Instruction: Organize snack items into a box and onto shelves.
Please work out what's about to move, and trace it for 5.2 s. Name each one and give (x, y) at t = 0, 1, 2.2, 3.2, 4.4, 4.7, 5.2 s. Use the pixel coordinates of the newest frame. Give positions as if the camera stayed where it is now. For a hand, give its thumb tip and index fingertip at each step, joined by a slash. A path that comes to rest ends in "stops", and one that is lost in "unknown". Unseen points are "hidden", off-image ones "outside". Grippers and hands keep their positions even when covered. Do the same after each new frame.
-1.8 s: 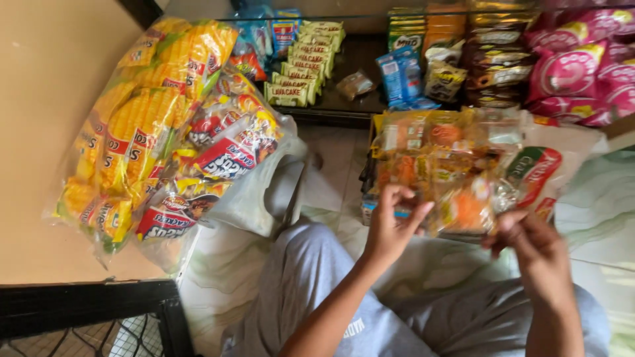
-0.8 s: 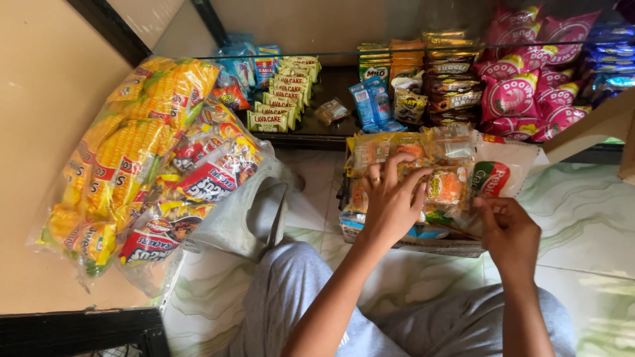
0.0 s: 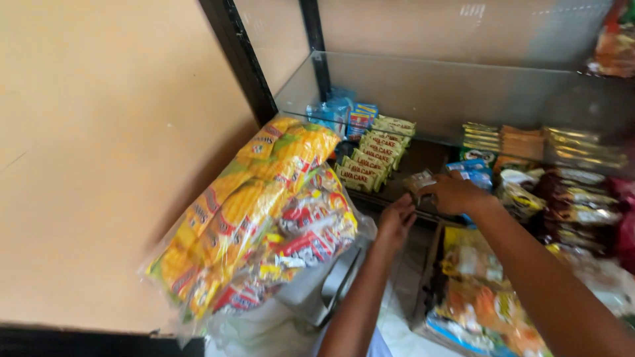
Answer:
clear-wrapped orange cake packet: (518, 315) (518, 315) (518, 315) hidden hidden outside (520, 260)
clear-wrapped orange cake packet: (421, 183) (439, 205) (463, 321) (455, 319) outside outside outside
left hand: (409, 208)/(409, 196) (412, 218)/(418, 209) (428, 303)/(430, 308) (421, 296)/(423, 299) (427, 334)/(422, 332) (440, 337)/(440, 340) (471, 356)/outside
right hand: (434, 204)/(419, 191) (442, 194)/(425, 183) (516, 354)/(505, 314) (482, 289)/(476, 266) outside outside (540, 295)/(543, 262)

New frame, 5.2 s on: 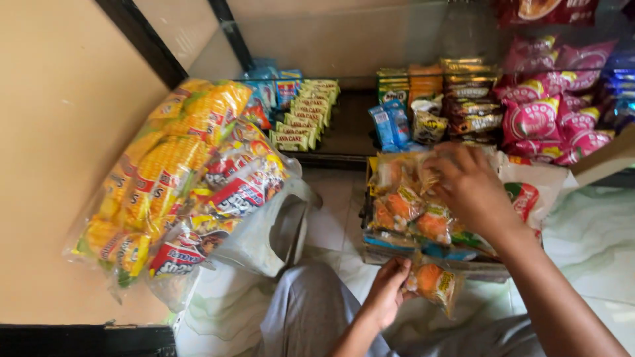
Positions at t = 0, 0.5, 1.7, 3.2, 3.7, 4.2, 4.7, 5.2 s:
clear-wrapped orange cake packet: (434, 283) (406, 255) (398, 276) (400, 281) (406, 282) (412, 285) (407, 280) (408, 275)
left hand: (406, 261)/(410, 265) (380, 243)/(382, 245) (379, 268)/(378, 269) (378, 280)/(378, 282) (384, 276)/(393, 267) (384, 271)/(391, 268) (377, 263)/(377, 265) (375, 258)/(377, 259)
right hand: (435, 190)/(430, 164) (477, 253)/(469, 275) (424, 275)/(422, 274) (424, 269)/(415, 280) (429, 271)/(435, 289) (432, 268)/(438, 285) (437, 267)/(434, 274) (442, 275)/(440, 275)

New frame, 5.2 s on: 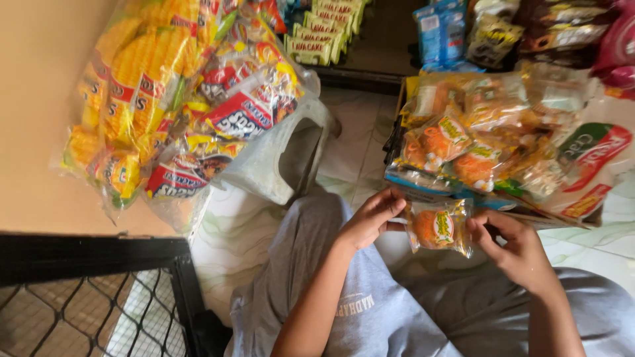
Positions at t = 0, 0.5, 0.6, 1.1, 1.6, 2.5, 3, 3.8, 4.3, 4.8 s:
clear-wrapped orange cake packet: (439, 227) (588, 201) (574, 195) (543, 156) (522, 170) (522, 170) hidden hidden hidden hidden
large bag of yellow sweet corn snacks: (139, 94) (139, 94) (139, 94) (139, 94) (139, 94) (139, 94) (139, 94) (151, 106) (236, 122) (362, 114)
large bag of red Bangus cracker packs: (230, 117) (230, 117) (230, 117) (230, 117) (230, 117) (230, 117) (230, 117) (241, 122) (276, 94) (454, 50)
left hand: (401, 203)/(402, 204) (454, 242)/(459, 241) (472, 248)/(477, 238) (543, 230)/(542, 175) (530, 218)/(518, 157) (419, 197)/(417, 153) (193, 189)/(104, 149) (142, 167)/(101, 123) (181, 144)/(183, 116) (303, 128)/(264, 68)
right hand: (477, 230)/(474, 229) (620, 210)/(609, 203) (615, 202)/(602, 196) (582, 158)/(583, 150) (597, 158)/(599, 151) (539, 148)/(536, 145) (214, 184)/(158, 148) (266, 138)/(240, 92) (305, 115)/(303, 113) (430, 115)/(515, 32)

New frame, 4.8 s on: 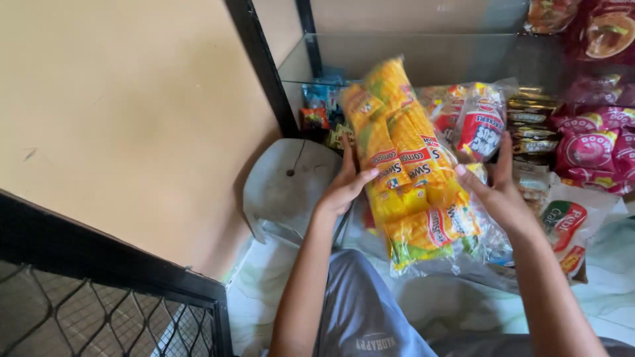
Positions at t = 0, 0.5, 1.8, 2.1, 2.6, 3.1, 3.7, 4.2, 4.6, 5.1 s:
large bag of yellow sweet corn snacks: (409, 169) (363, 179) (340, 179) (342, 180) (346, 176) (404, 175) (412, 187) (414, 185) (427, 183) (417, 181)
large bag of red Bangus cracker packs: (474, 134) (417, 175) (393, 198) (382, 211) (397, 207) (403, 250) hidden hidden hidden hidden
left hand: (374, 168)/(347, 132) (377, 190)/(361, 137) (359, 190)/(352, 135) (361, 191)/(349, 137) (362, 194)/(351, 140) (435, 203)/(435, 155) (445, 182)/(416, 153) (444, 184)/(414, 152) (438, 170)/(406, 147) (387, 166)/(383, 157)
right hand: (457, 171)/(505, 133) (400, 177)/(425, 145) (390, 203)/(392, 170) (394, 181)/(393, 168) (385, 198)/(391, 171) (460, 180)/(465, 149) (471, 191)/(466, 166) (474, 188)/(466, 166) (456, 171)/(447, 153) (388, 139)/(384, 132)

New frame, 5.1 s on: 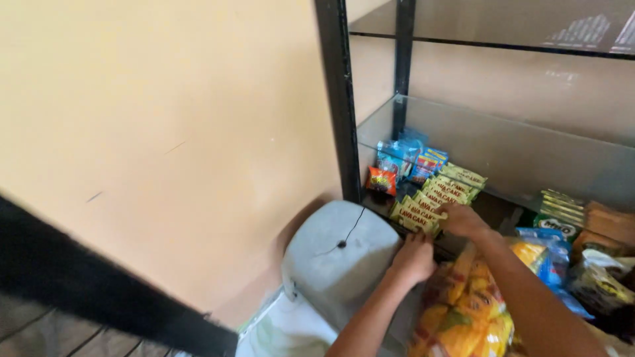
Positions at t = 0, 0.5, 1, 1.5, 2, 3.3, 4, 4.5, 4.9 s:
green Lava Cake packet pair: (414, 218) (398, 212) (421, 204) (401, 234) (333, 214) (301, 234) (320, 242) stops
green Lava Cake packet: hidden hidden (426, 210) (415, 241) (412, 224) (345, 225) stops
left hand: (431, 257)/(428, 244) (411, 248)/(410, 243) (392, 225)/(380, 206) (394, 212)/(385, 203) (336, 190)/(321, 179) (293, 220)/(272, 194) (386, 220)/(369, 190) (465, 225)/(454, 197) (462, 213)/(435, 193)
right hand: (439, 223)/(437, 213) (407, 230)/(412, 209) (423, 207)/(434, 201) (414, 229)/(408, 226) (410, 221)/(414, 218) (355, 225)/(360, 204) (441, 224)/(441, 206) (479, 205)/(475, 193) (476, 182)/(476, 165)

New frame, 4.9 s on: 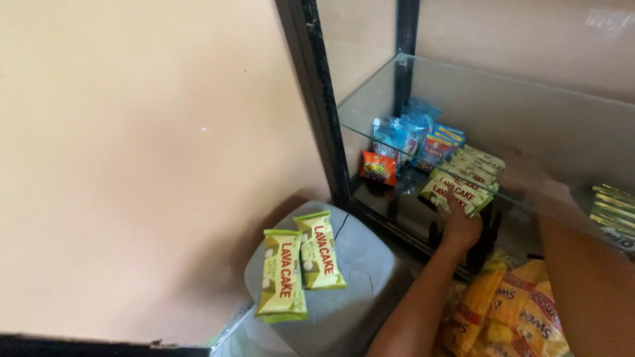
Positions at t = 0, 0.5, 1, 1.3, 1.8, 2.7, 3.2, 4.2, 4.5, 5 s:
green Lava Cake packet: hidden hidden (424, 190) (434, 182) (301, 251) (292, 277) (273, 272) (273, 272) (273, 272) hidden
green Lava Cake packet: hidden hidden hidden hidden (404, 334) (312, 328) (314, 303) stops
green Lava Cake packet: hidden hidden hidden hidden hidden hidden (425, 212) (431, 207) (364, 202) (320, 232)
green Lava Cake packet: hidden hidden hidden hidden hidden hidden hidden (439, 229) (343, 251) (290, 252)
left hand: (478, 216)/(445, 187) (473, 211)/(429, 189) (441, 203)/(411, 178) (440, 196)/(415, 178) (428, 258)/(406, 197) (334, 322)/(316, 258) (463, 220)/(438, 212) (439, 241)/(416, 207) (368, 261)/(347, 221) (312, 266)/(289, 244)
right hand: (497, 172)/(498, 149) (470, 166)/(487, 165) (474, 194)/(497, 197) (468, 175)/(472, 174) (430, 211)/(421, 209) (378, 229)/(389, 201) (456, 213)/(450, 205) (458, 242)/(442, 219) (379, 240)/(374, 211) (331, 260)/(322, 237)

